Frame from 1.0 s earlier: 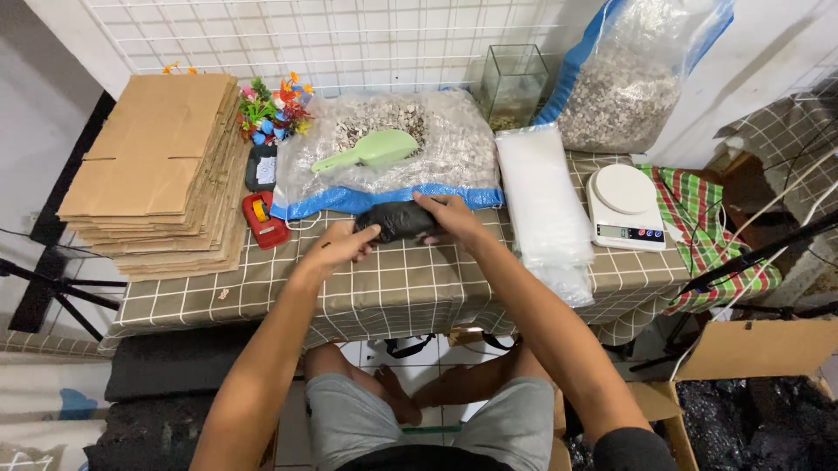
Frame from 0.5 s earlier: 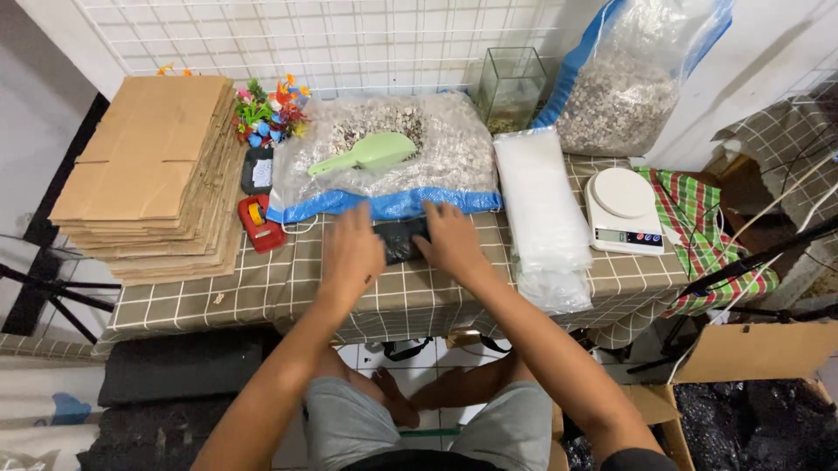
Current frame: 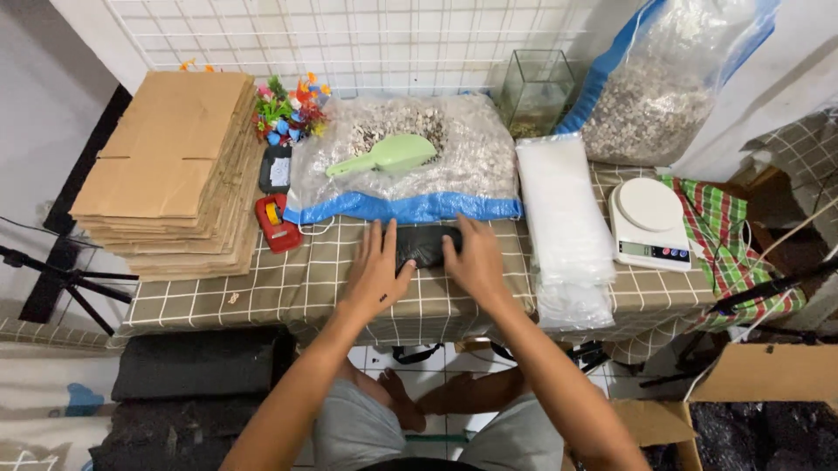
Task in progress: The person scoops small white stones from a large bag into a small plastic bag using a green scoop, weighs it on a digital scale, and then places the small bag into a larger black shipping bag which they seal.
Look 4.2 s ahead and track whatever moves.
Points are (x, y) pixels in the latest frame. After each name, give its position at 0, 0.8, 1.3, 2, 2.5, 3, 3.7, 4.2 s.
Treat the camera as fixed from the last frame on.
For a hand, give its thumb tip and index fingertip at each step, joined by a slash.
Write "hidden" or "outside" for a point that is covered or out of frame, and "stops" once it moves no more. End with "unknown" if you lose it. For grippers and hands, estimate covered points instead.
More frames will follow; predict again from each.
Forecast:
black plastic-wrapped package: (426, 245) (420, 238) (420, 238) (428, 238) (422, 240) (418, 252) (418, 248) (405, 255)
left hand: (410, 260)/(391, 221) (401, 233)/(391, 230) (384, 230)/(382, 224) (399, 224)/(399, 239) (396, 226)/(391, 225) (398, 238)/(389, 220) (415, 272)/(417, 227) (382, 242)/(389, 206)
right hand: (442, 239)/(452, 217) (434, 237)/(437, 231) (431, 234)/(430, 231) (433, 229)/(434, 231) (433, 235)/(435, 230) (434, 254)/(443, 219) (416, 257)/(419, 224) (404, 258)/(408, 222)

